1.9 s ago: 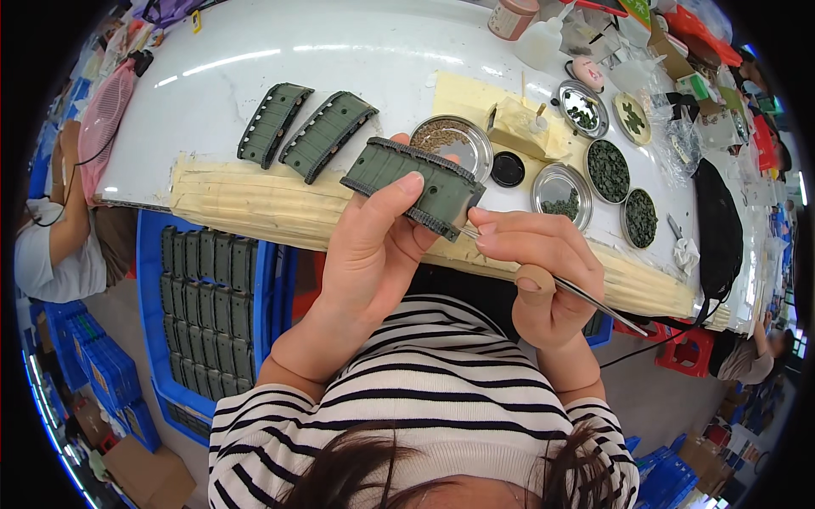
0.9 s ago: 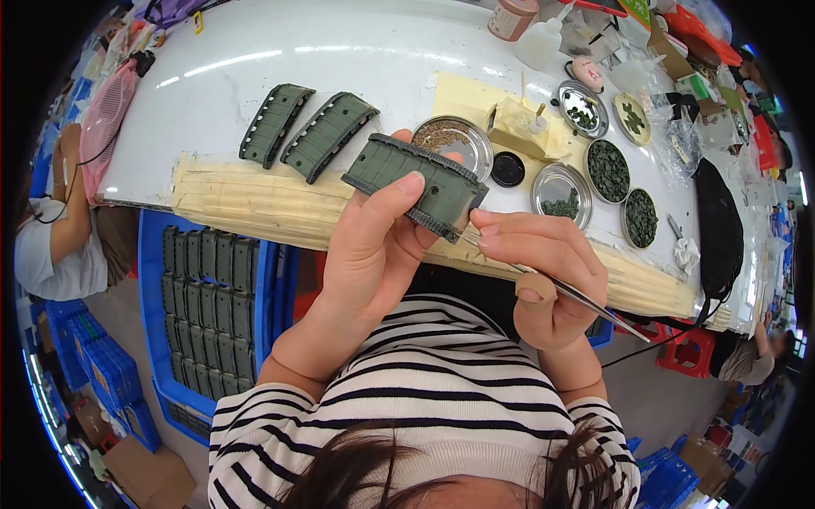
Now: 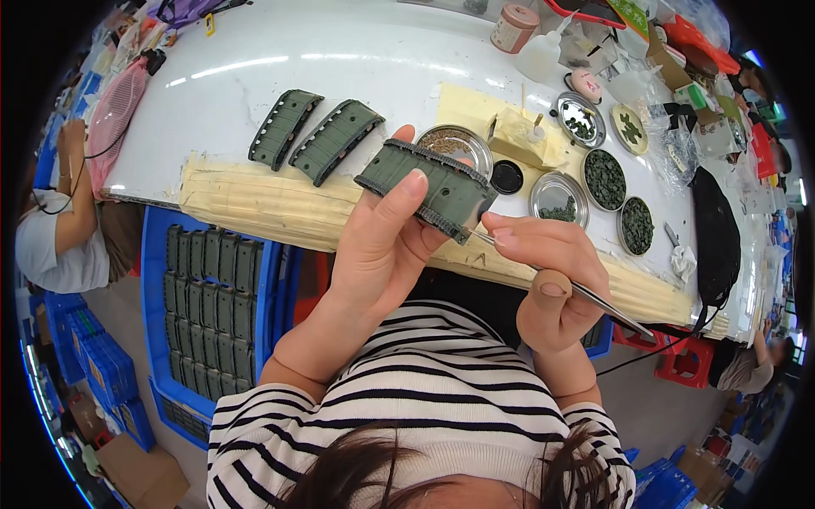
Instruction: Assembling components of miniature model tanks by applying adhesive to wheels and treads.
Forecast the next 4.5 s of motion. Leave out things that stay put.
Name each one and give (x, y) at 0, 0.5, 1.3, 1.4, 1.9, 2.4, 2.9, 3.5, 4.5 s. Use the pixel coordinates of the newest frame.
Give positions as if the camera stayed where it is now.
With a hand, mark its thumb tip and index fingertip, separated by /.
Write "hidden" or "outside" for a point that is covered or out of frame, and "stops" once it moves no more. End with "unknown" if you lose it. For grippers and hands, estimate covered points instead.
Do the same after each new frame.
green model tank hull with treads: (428, 187) (426, 188) (429, 189) (427, 189) (442, 190) (454, 183) (449, 174) stops
metal tweezers: (573, 288) (567, 285) (547, 311) (543, 315) (548, 335) (536, 353) (524, 343) (517, 335) (520, 327)
left hand: (405, 171)/(417, 135) (406, 172)/(416, 134) (409, 175)/(420, 140) (409, 176)/(419, 141) (405, 166)/(441, 140) (403, 146)/(471, 129) (438, 162)/(453, 101) (439, 163)/(451, 101) (436, 161)/(453, 108)
right hand: (519, 266)/(505, 240) (502, 265)/(497, 238) (483, 313)/(483, 255) (476, 309)/(479, 253) (489, 312)/(493, 279) (476, 373)/(485, 303) (464, 321)/(471, 280) (465, 307)/(470, 269) (468, 292)/(467, 261)

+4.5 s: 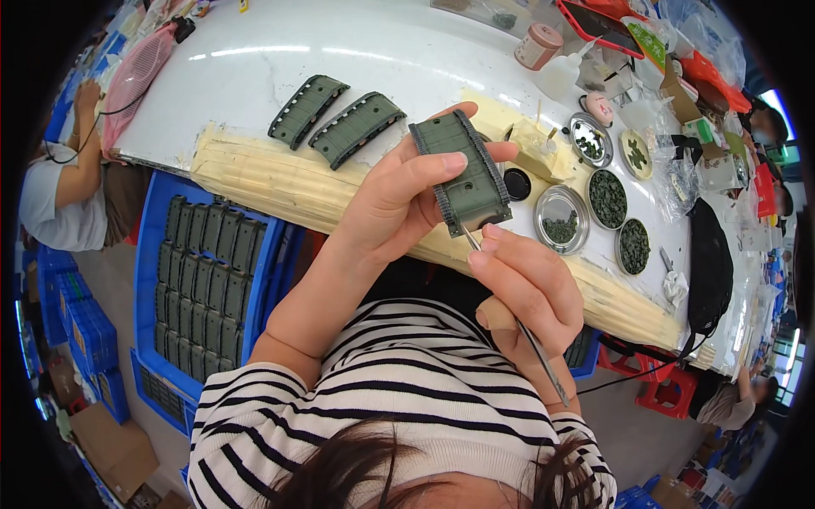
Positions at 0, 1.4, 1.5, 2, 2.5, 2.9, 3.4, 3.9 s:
green model tank hull with treads: (462, 172) (443, 141) (444, 142) (449, 144) (469, 176) (467, 179) stops
metal tweezers: (520, 322) (568, 324) (567, 327) (544, 296) (554, 315) (550, 319) (550, 322) (590, 332)
left hand: (455, 156)/(474, 112) (380, 107)/(444, 124) (381, 108)/(445, 125) (387, 109)/(463, 132) (410, 134)/(450, 121) (430, 146)/(446, 116) (432, 151)/(445, 115) (407, 147)/(445, 117)
right hand: (472, 285)/(475, 253) (534, 307)/(539, 254) (541, 307)/(538, 248) (497, 277)/(514, 238) (482, 301)/(512, 259) (480, 293)/(506, 253) (482, 290)/(504, 257) (525, 304)/(546, 262)

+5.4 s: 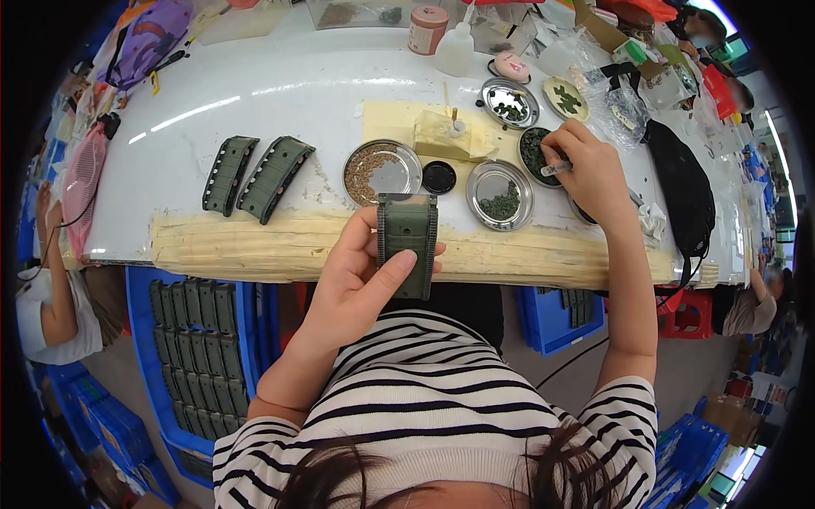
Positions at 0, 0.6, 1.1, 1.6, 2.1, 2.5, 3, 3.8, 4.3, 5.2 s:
green model tank hull with treads: (407, 243) (424, 252) (426, 249) (426, 252) (418, 252) (420, 255) (411, 251) (411, 249) (413, 247) (409, 266)
metal tweezers: (556, 168) (506, 298) (487, 311) (510, 300) (635, 216) (615, 203) (613, 210) (582, 236) (538, 278) (488, 308)
left hand: (409, 257)/(412, 212) (421, 275)/(418, 236) (424, 272)/(415, 236) (421, 274)/(419, 234) (421, 269)/(420, 230) (421, 271)/(422, 233) (416, 263)/(414, 227) (413, 261)/(413, 215) (412, 267)/(405, 221) (415, 280)/(411, 222)
right hand: (560, 158)/(554, 147) (471, 241)/(477, 209) (467, 245)/(464, 221) (468, 246)/(470, 216) (613, 199)/(616, 194) (598, 196)/(600, 191) (604, 202)/(609, 198) (525, 210)/(522, 198) (473, 238)/(464, 212) (439, 242)/(436, 229)

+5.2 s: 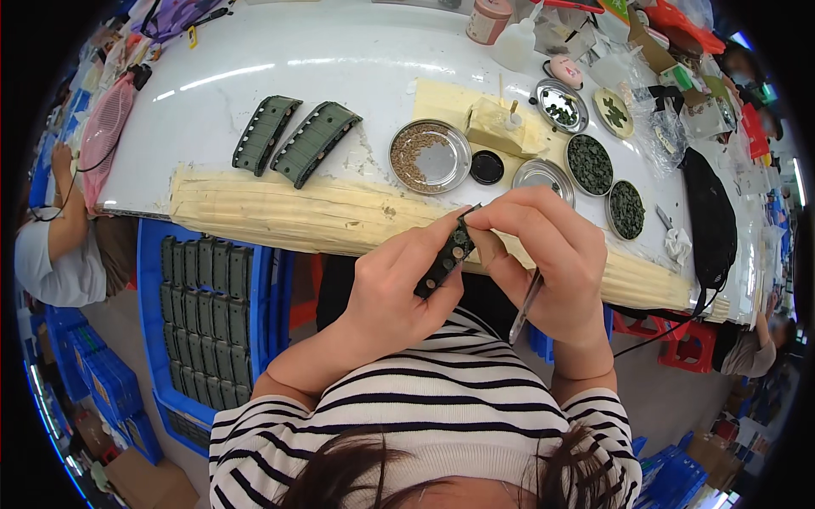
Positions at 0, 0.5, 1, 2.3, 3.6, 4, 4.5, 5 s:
green model tank hull with treads: (448, 252) (452, 252) (452, 245) (445, 226) (433, 242) (437, 246) (439, 246) (410, 200)
metal tweezers: (526, 305) (499, 314) (509, 311) (560, 280) (631, 233) (587, 207) (585, 205) (574, 147)
thin glue applicator needle: (513, 111) (513, 111) (513, 111) (513, 111) (515, 160) (485, 177) (484, 176) (524, 114)
left hand: (450, 267)/(458, 207) (449, 271)/(463, 199) (451, 262)/(459, 192) (447, 249)/(447, 198) (399, 179)/(460, 196) (403, 181)/(466, 199) (406, 180)/(470, 201) (355, 177)/(424, 184)
right hand: (485, 232)/(487, 218) (490, 251)/(486, 215) (478, 246)/(479, 212) (485, 241)/(513, 198) (547, 150)/(549, 139) (529, 157)/(507, 161) (525, 158)/(504, 159) (539, 115)/(542, 106)

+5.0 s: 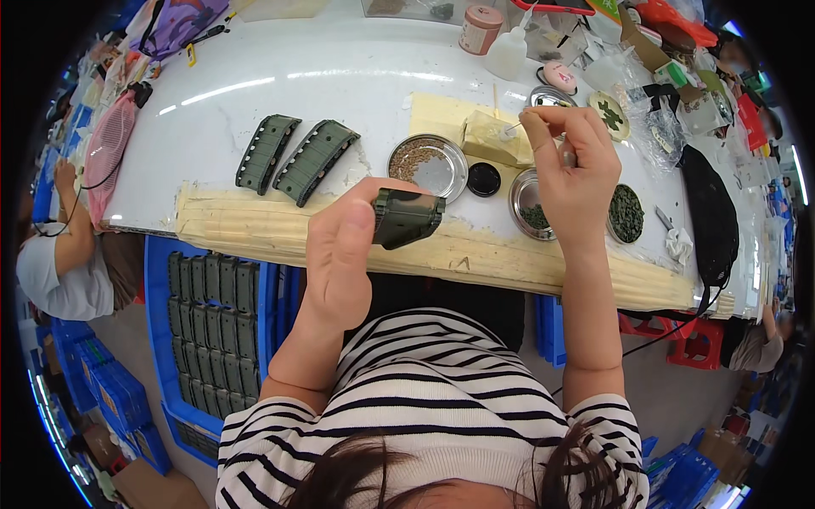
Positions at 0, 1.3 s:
metal tweezers: (568, 155) (570, 227)
thin glue applicator needle: (517, 125) (470, 198)
right hand: (531, 125)/(534, 115) (491, 183)/(488, 178)

